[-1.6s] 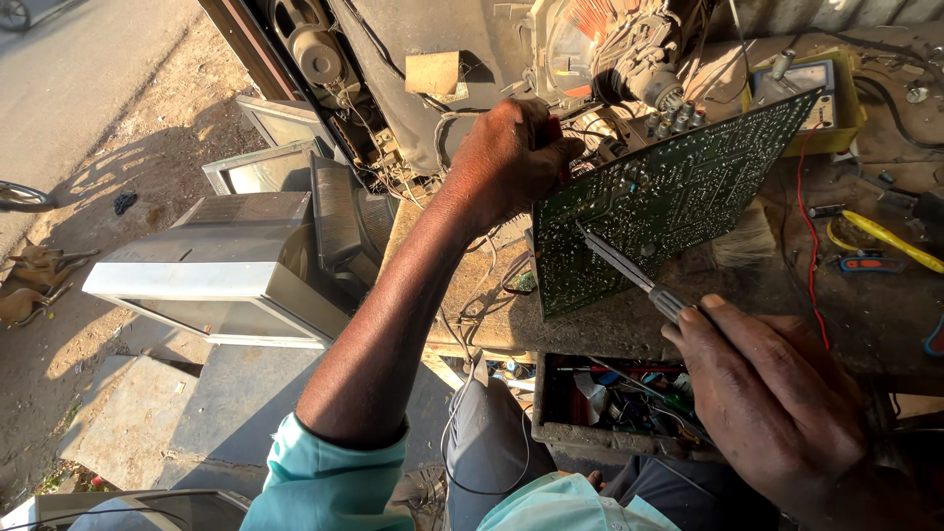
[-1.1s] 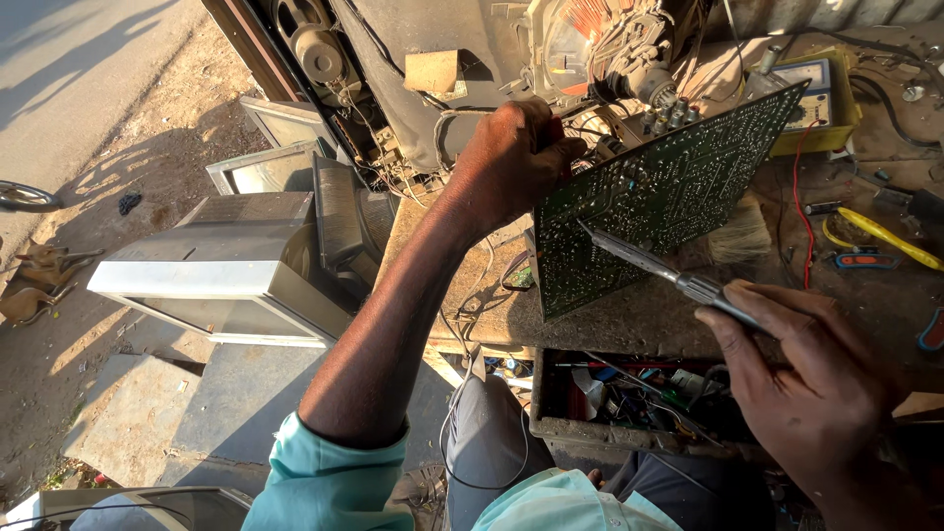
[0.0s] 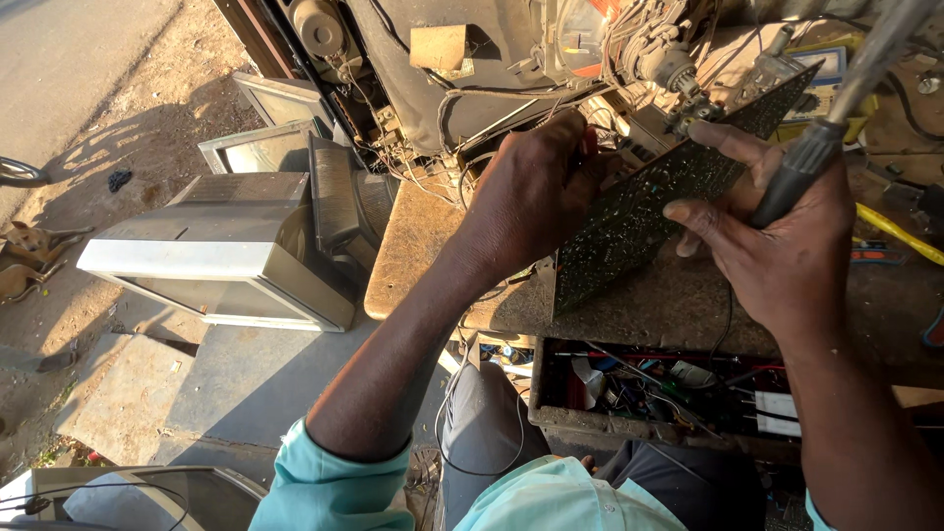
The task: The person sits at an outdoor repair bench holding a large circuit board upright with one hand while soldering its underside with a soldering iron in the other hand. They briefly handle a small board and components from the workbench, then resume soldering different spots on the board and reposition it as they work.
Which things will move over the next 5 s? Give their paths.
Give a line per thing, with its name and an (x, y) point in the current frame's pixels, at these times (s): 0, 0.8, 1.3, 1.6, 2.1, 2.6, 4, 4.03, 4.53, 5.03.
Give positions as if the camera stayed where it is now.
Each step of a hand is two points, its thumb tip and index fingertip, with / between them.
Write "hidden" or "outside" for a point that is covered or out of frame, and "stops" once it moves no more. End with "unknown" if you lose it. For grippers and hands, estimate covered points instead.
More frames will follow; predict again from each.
large green circuit board: (671, 192) (775, 208) (778, 288) (795, 287) (768, 278) (757, 269) (687, 191) (686, 190) (692, 164) (684, 156)
soldering iron with black handle: (826, 133) (918, 253) outside outside outside outside (800, 114) (799, 113) (816, 230) (722, 282)
small red screwdriver: (588, 142) (677, 160) (408, 204) (426, 201) (450, 209) stops
left hand: (613, 162)/(582, 169) (719, 192)/(682, 168) (416, 201)/(420, 201) (422, 191)/(427, 204) (444, 202)/(436, 209) (420, 173)/(369, 171) (655, 152)/(600, 194) (654, 149)/(592, 184) (622, 121)/(600, 156) (613, 112)/(579, 163)
right hand: (693, 198)/(762, 157) (782, 236)/(822, 183) (885, 264)/outside (914, 278)/outside (858, 296)/outside (834, 283)/(938, 283) (690, 174)/(768, 137) (694, 168)/(770, 134) (791, 273)/(790, 243) (746, 307)/(760, 276)

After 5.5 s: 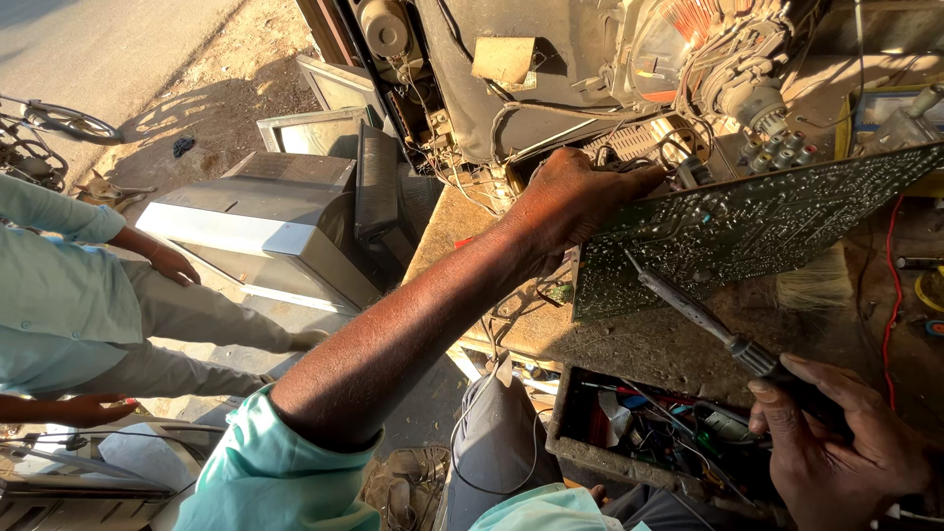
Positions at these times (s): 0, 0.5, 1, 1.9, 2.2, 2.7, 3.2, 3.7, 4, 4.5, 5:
large green circuit board: (737, 224) (748, 235) (741, 272) (789, 405) (803, 408) (816, 341) (771, 270) (744, 254) (740, 233) stops
soldering iron with black handle: (745, 351) (797, 372) hidden hidden hidden hidden outside outside (859, 256) (723, 361) (710, 353)
left hand: (662, 170)/(641, 206) (667, 179)/(643, 228) (721, 256)/(623, 192) (644, 376)/(669, 286) (637, 379)/(668, 289) (704, 303)/(687, 256) (748, 247)/(655, 279) (710, 170)/(598, 179) (705, 153)/(639, 208) (701, 161)/(649, 209) (698, 159)/(633, 209)
right hand: (773, 383)/(791, 355) (815, 405)/(825, 393) outside outside outside outside (861, 250)/(914, 222) (831, 206)/(923, 158) outside (738, 409)/(769, 386) (721, 407)/(746, 378)

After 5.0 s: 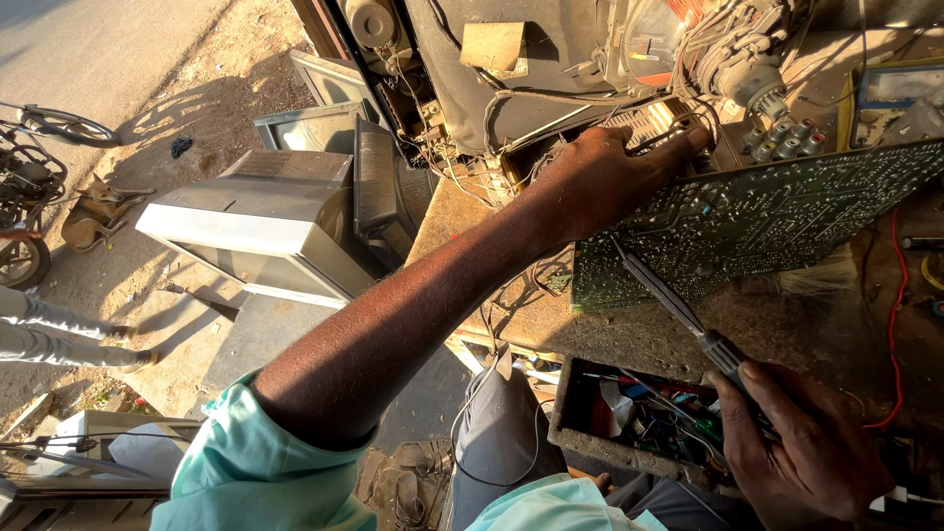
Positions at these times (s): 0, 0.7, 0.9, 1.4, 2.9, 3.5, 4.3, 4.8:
soldering iron with black handle: (712, 342) (695, 352) (688, 353) (648, 366) (674, 364) stops
right hand: (724, 396)/(749, 366) (701, 420)/(734, 384) (693, 418)/(732, 389) (634, 425)/(645, 406) (667, 413)/(683, 400) (665, 415)/(677, 401) stops

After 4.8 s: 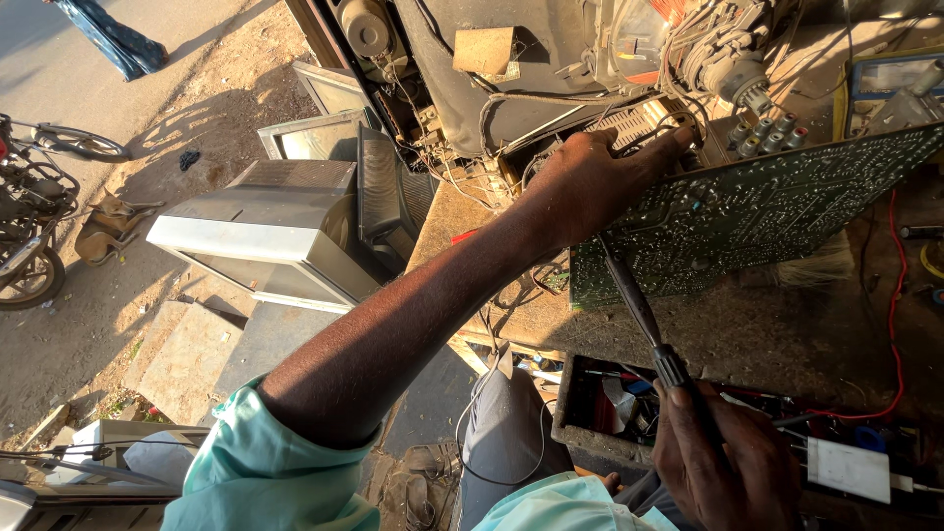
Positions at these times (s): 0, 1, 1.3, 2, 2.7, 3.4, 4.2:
soldering iron with black handle: (665, 357) (649, 362) (666, 353) (711, 328) (716, 337) (710, 335) (707, 336)
left hand: (686, 135)/(624, 179) (698, 143)/(617, 157) (686, 148)/(624, 198) (673, 158)/(662, 147) (626, 183)/(687, 153) (645, 206)/(664, 167) (697, 172)/(654, 154)
right hand: (659, 406)/(671, 388) (647, 415)/(653, 386) (662, 423)/(676, 378) (736, 362)/(759, 333) (737, 375)/(765, 343) (735, 382)/(760, 347) (731, 380)/(760, 348)

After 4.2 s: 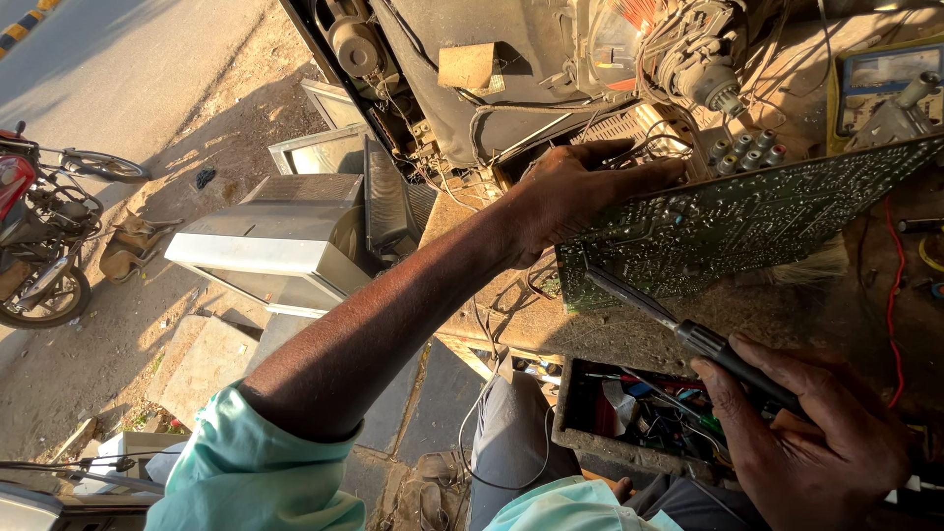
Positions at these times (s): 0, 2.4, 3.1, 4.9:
large green circuit board: (730, 221) hidden (648, 223) (706, 257)
soldering iron with black handle: (693, 336) hidden (738, 318) hidden

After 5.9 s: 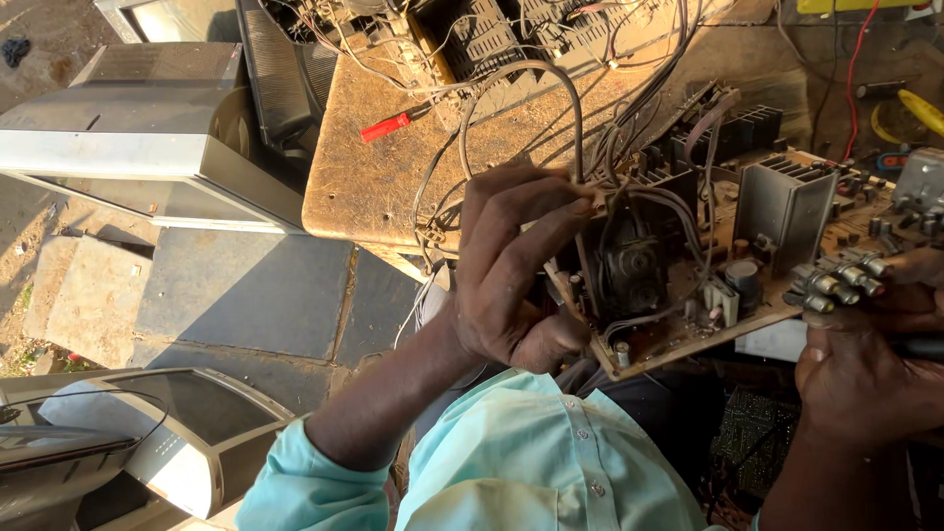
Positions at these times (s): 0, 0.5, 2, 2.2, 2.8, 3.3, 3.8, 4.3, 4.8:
large green circuit board: (730, 243) (724, 246) (728, 207) (733, 166) (731, 122) (715, 110) (722, 116) (755, 113) (753, 109)
soldering iron with black handle: (917, 347) hidden hidden (926, 236) outside outside outside (880, 163) (804, 247)
left hand: (593, 339)/(580, 205) (625, 294)/(578, 212) (635, 205)/(599, 140) (640, 134)/(559, 70) (588, 247)/(650, 87) (556, 170)/(627, 102) (611, 73)/(630, 46) outside/(589, 54) outside
right hand: (822, 299)/(866, 286) (826, 303)/(849, 291) (835, 278)/(831, 271) (817, 216)/(827, 200) (799, 92)/(819, 95) (795, 76)/(823, 63) (837, 44)/(833, 42) outside (839, 286)/(872, 261)

